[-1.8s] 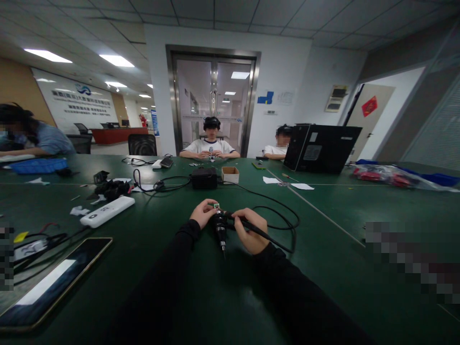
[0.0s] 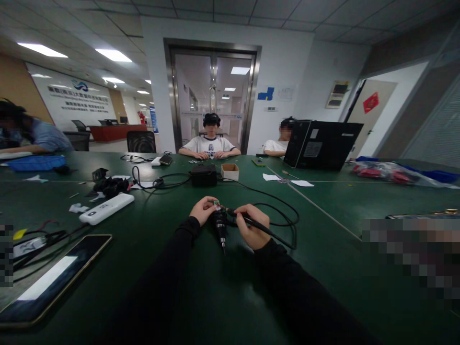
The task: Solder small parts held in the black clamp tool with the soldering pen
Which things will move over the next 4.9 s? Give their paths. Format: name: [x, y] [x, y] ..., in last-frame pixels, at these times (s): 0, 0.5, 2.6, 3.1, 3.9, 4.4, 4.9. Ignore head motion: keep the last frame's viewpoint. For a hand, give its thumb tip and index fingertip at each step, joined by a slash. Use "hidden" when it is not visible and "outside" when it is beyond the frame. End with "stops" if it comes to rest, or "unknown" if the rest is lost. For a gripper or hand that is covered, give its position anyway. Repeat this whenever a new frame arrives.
black soldering pen: [249, 221] [255, 211] [251, 212] stops
black cylindrical clamp tool: [221, 224] [220, 224] hidden [128, 208] [184, 216] [207, 221] [214, 223]
right hand: [240, 213]/[235, 216] [250, 205]/[245, 206] [244, 207]/[241, 209] stops

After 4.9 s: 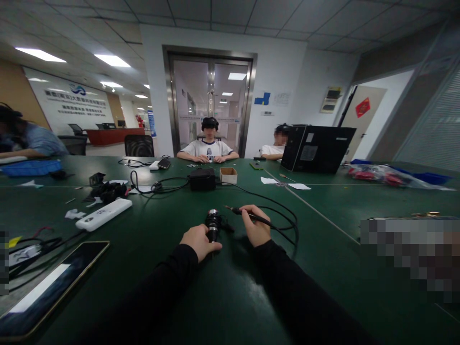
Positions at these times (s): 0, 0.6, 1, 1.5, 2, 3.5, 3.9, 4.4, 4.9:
black soldering pen: [249, 215] [245, 214] [244, 216] [241, 220] [239, 224] stops
left hand: [220, 246]/[210, 238] [213, 204]/[211, 211] [210, 207]/[211, 211] [209, 208]/[212, 207] [209, 210]/[211, 205] stops
right hand: [244, 209]/[241, 212] [238, 209]/[235, 209] [235, 211]/[231, 211] [232, 217]/[228, 214] [229, 220]/[224, 218] stops

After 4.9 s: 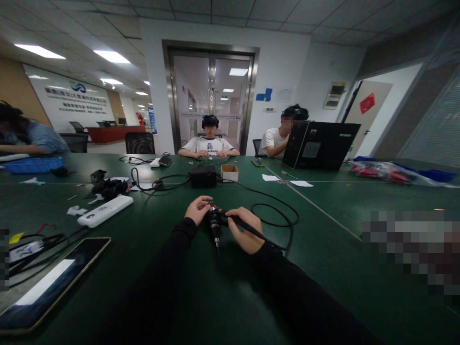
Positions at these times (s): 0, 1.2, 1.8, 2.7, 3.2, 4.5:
black soldering pen: [241, 222] [241, 221] [243, 219] [245, 217] [247, 216] [248, 215]
black cylindrical clamp tool: [216, 225] [215, 224] [215, 223] [215, 225] [214, 225] [157, 208]
left hand: [211, 207]/[212, 200] [211, 207]/[211, 201] [211, 206]/[211, 203] [210, 206]/[210, 203] [209, 207]/[211, 207] [159, 212]/[154, 197]
right hand: [231, 218]/[226, 217] [232, 217]/[227, 217] [236, 215]/[230, 214] [237, 213]/[233, 213] [238, 212]/[234, 212] [241, 211]/[237, 211]

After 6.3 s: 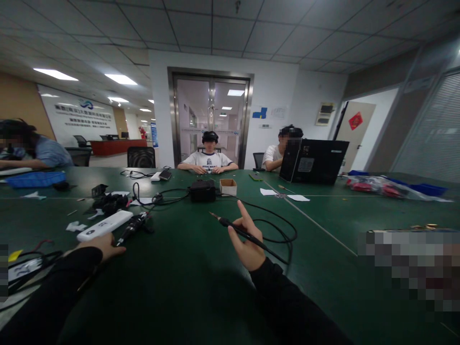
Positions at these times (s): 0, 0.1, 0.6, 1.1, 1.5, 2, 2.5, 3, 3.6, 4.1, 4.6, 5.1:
black soldering pen: [236, 228] [236, 228] [236, 228] [236, 228] [236, 227] [236, 228] [236, 227] [242, 224] [245, 222] [243, 220] [247, 220] [247, 222]
black cylindrical clamp tool: hidden [132, 228] [132, 227] [130, 228] [128, 227] [127, 228] [140, 228] [179, 234] [200, 238] [215, 244] stops
right hand: [233, 226]/[239, 200] [233, 226]/[239, 200] [233, 226]/[239, 201] [233, 226]/[238, 201] [233, 226]/[240, 201] [232, 227]/[239, 202] [233, 226]/[239, 201] [239, 222]/[246, 198] [240, 219]/[249, 196] [240, 219]/[249, 196] [240, 215]/[244, 201] [239, 218]/[236, 214]

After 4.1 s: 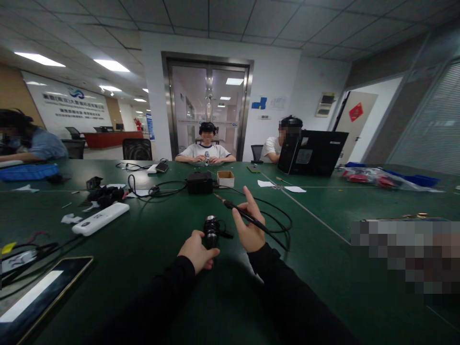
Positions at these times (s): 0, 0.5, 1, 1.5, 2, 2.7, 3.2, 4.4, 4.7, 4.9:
black soldering pen: [239, 211] [243, 211] [243, 213] [243, 211] [241, 225] [238, 229] stops
left hand: [218, 250]/[205, 236] [208, 206]/[208, 215] [211, 212]/[212, 213] [210, 215]/[211, 211] stops
right hand: [236, 209]/[245, 187] [236, 206]/[241, 192] [236, 209]/[232, 205] [236, 205]/[231, 204] [235, 222]/[230, 224] [230, 224]/[224, 224] stops

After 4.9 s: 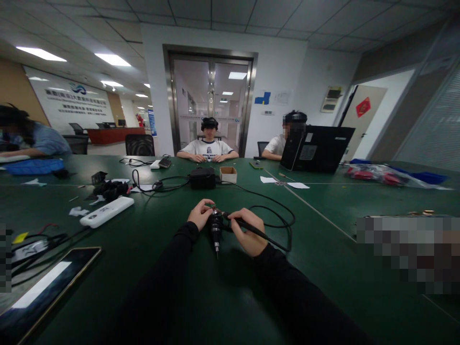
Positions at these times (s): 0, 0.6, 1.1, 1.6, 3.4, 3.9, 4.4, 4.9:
black soldering pen: [243, 222] [243, 223] [244, 221] [248, 219] [251, 213] [252, 214] [251, 212] [247, 213]
black cylindrical clamp tool: [216, 230] [216, 230] [216, 229] [216, 229] hidden [163, 212] [215, 228] [215, 231]
right hand: [235, 219]/[229, 221] [235, 218]/[230, 220] [237, 217]/[232, 220] [240, 214]/[235, 216] [244, 210]/[240, 211] stops

